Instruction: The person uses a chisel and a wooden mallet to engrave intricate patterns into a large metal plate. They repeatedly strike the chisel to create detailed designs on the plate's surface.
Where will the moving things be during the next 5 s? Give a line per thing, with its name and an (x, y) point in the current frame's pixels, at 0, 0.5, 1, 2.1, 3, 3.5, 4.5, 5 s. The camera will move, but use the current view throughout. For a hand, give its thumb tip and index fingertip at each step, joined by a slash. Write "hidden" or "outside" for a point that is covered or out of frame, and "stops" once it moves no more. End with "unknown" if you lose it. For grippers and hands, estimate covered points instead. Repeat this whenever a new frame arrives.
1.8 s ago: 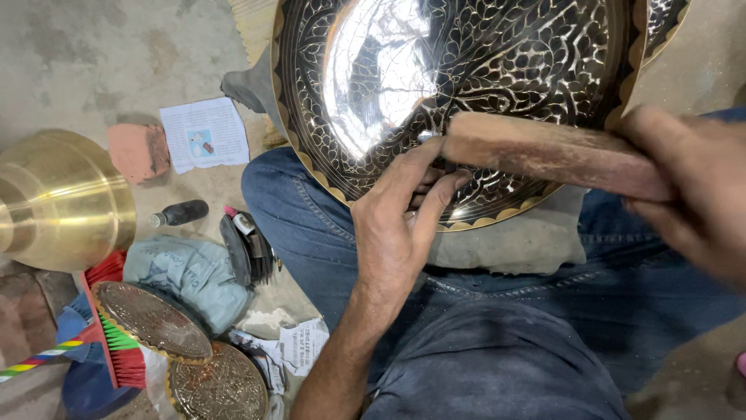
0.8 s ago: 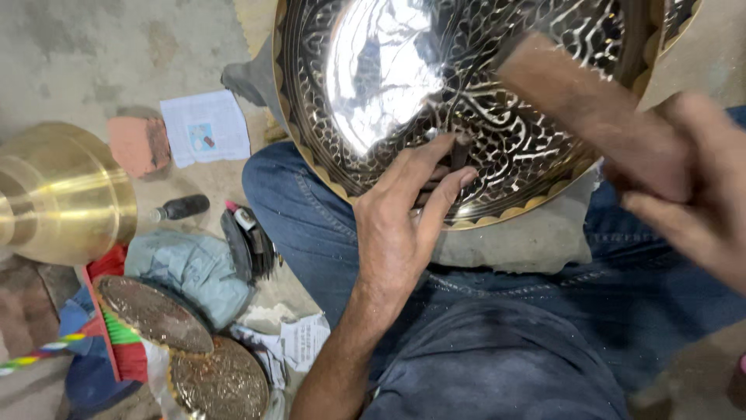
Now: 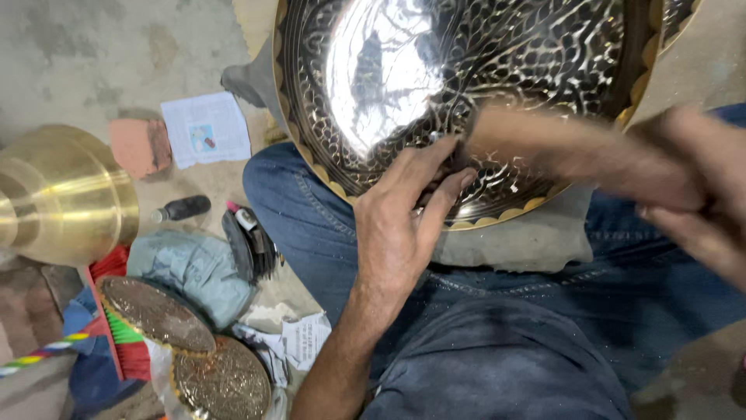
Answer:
large engraved metal plate: (466, 61) (464, 57) (418, 70) (399, 82) (408, 76) stops
wooden block mallet: (585, 155) (627, 119) (599, 34) (542, 71) (575, 149) (610, 136) (617, 127) (562, 148)
small metal chisel: (456, 156) (443, 166) (476, 143) (483, 135) (473, 145) (485, 144) (491, 146) (487, 153)
left hand: (466, 179)/(450, 137) (453, 180)/(441, 146) (490, 166)/(479, 123) (491, 163)/(482, 120) (487, 171)/(484, 127) (489, 172)/(485, 127) (489, 174)/(488, 130) (491, 175)/(489, 133)
right hand: (631, 209)/(628, 149) (618, 192)/(657, 132) (564, 120)/(607, 40) (557, 143)/(588, 60) (607, 191)/(631, 126) (611, 181)/(636, 127) (597, 194)/(639, 142) (603, 205)/(630, 161)

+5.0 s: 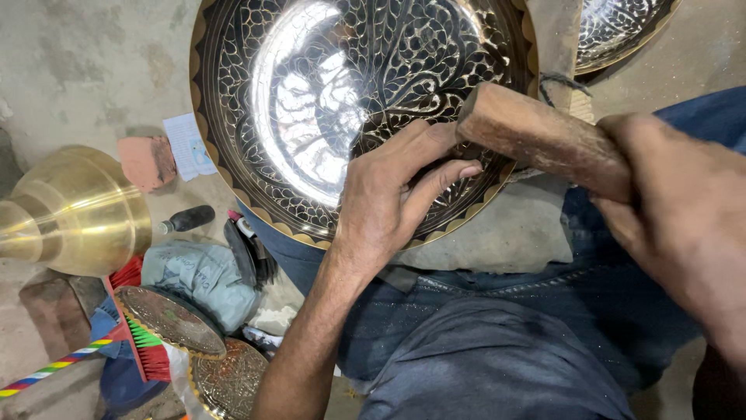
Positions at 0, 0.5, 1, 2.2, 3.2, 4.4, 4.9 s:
wooden block mallet: (550, 140) (568, 140) (604, 125) (542, 142) (601, 88) (557, 135) (600, 128)
small metal chisel: (466, 150) (471, 147) (479, 147) (449, 142) (458, 134) (456, 140) (469, 136)
left hand: (472, 172)/(468, 131) (470, 174)/(471, 130) (473, 177)/(474, 129) (457, 165)/(452, 123) (458, 161)/(456, 121) (463, 160)/(460, 114) (468, 162)/(469, 118)
right hand: (596, 196)/(620, 149) (584, 184)/(617, 126) (590, 202)/(618, 148) (579, 193)/(590, 120) (597, 164)/(636, 104) (613, 181)/(631, 120) (604, 181)/(628, 130)

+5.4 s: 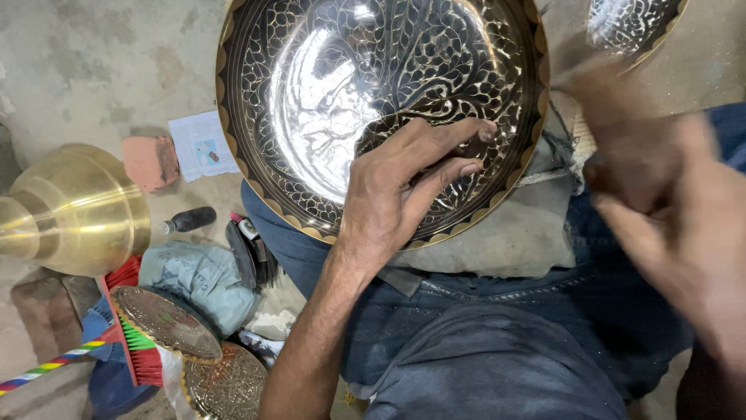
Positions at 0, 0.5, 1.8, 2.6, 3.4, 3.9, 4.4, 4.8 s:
wooden block mallet: (620, 126) (575, 142) (578, 120) (563, 128) (579, 121) (702, 93) (593, 119) (548, 129)
small metal chisel: (474, 146) (464, 137) (457, 138) stops
left hand: (470, 173)/(474, 127) (463, 166)/(463, 125) (456, 166)/(452, 128) (458, 162)/(457, 124) (456, 161)/(457, 123) (458, 165)/(456, 128) (460, 163)/(460, 121) (457, 162)/(455, 121)
right hand: (594, 191)/(636, 140) (590, 199)/(607, 136) (592, 170)/(627, 110) (599, 177)/(621, 120) (592, 171)/(634, 104) (621, 132)/(642, 106) (609, 175)/(630, 107) (608, 181)/(617, 127)

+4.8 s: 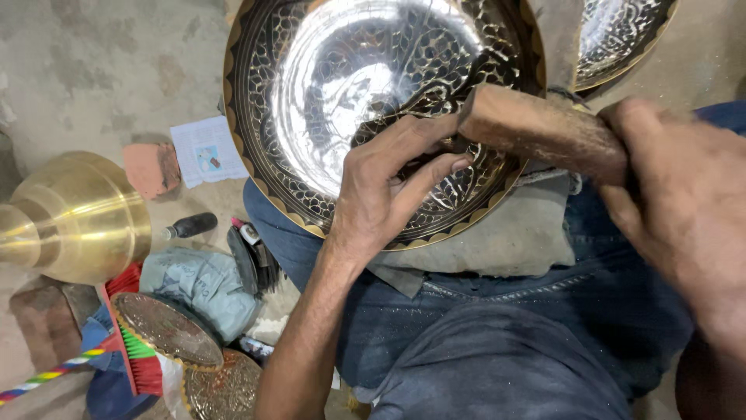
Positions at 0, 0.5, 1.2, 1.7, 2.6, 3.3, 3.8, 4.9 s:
wooden block mallet: (545, 132) (557, 128) (685, 80) (628, 106) (657, 85) (634, 93) (557, 138) (556, 149)
left hand: (457, 165)/(454, 124) (453, 157)/(453, 122) (460, 163)/(459, 123) (455, 161)/(455, 120) (457, 161)/(460, 123) (459, 162)/(464, 117) (459, 161)/(463, 114) (462, 164)/(469, 119)
right hand: (605, 182)/(613, 128) (600, 177)/(606, 113) (603, 169)/(613, 103) (595, 160)/(637, 109) (605, 172)/(635, 109) (580, 165)/(606, 115) (589, 179)/(614, 118) (574, 197)/(620, 140)

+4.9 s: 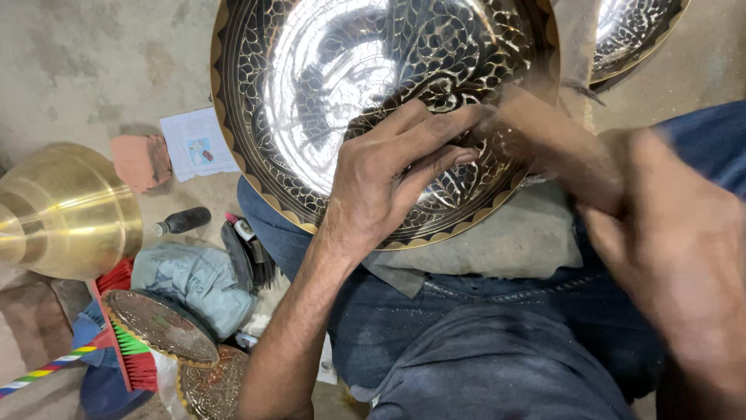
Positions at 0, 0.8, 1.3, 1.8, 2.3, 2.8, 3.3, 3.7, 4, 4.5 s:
large engraved metal plate: (385, 79) (385, 79) (385, 79) (385, 79) (385, 79) (385, 79) (385, 79) (385, 79) (385, 79) (418, 91)
wooden block mallet: (562, 146) (626, 133) (571, 145) (571, 146) (559, 117) (566, 118) (627, 97) (630, 93) outside (716, 47)
small metal chisel: (472, 136) (479, 137) (479, 137) (462, 119) (460, 125) (461, 128) (470, 126) (437, 128) (169, 206) (260, 136)
left hand: (465, 161)/(473, 114) (470, 162)/(485, 117) (469, 162)/(487, 116) (462, 150)/(462, 101) (460, 150)/(461, 101) (465, 152)/(470, 102) (468, 156)/(474, 106) (423, 152)/(421, 119) (174, 198)/(146, 196) (282, 134)/(259, 127)
right hand: (579, 196)/(629, 137) (587, 205)/(634, 163) (590, 201)/(637, 151) (601, 204)/(614, 138) (592, 164)/(628, 101) (604, 163)/(629, 107) (607, 165)/(632, 109) (636, 145)/(659, 94) (686, 60)/(689, 80) (654, 59)/(680, 42)

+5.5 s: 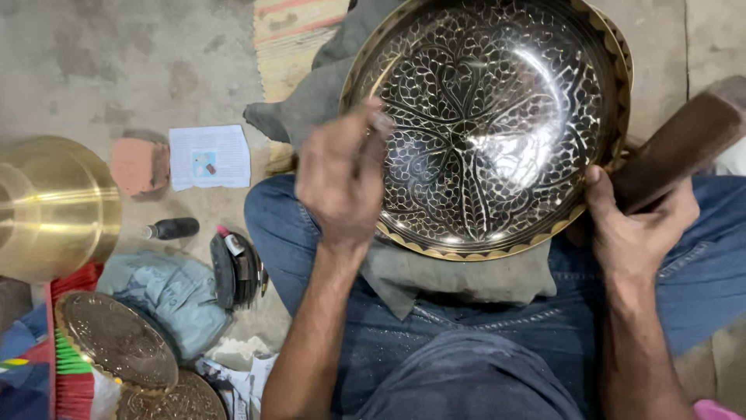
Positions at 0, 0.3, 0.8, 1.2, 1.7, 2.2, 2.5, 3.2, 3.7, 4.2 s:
large engraved metal plate: (480, 123) (459, 131) (438, 141) stops
wooden block mallet: (676, 146) (641, 116) (583, 138) (578, 147) (579, 198) (581, 198) (581, 200) (593, 205) (625, 189) (641, 155)
small metal chisel: (373, 138) (454, 189) (479, 196) (490, 200) (496, 200) (492, 198) (494, 199) stops
left hand: (389, 125)/(370, 109) (457, 211)/(447, 179) (485, 218)/(476, 189) (493, 226)/(487, 193) (500, 225)/(492, 191) (498, 225)/(490, 190) (496, 226)/(488, 191) (499, 227)/(492, 193) stops
right hand: (595, 173)/(629, 149) (578, 153)/(608, 132) (552, 178)/(588, 126) (548, 190)/(586, 121) (601, 244)/(605, 177) (621, 243)/(617, 193) (619, 236)/(620, 182) (620, 231)/(614, 197) (635, 234)/(626, 197) (619, 238)/(616, 201)

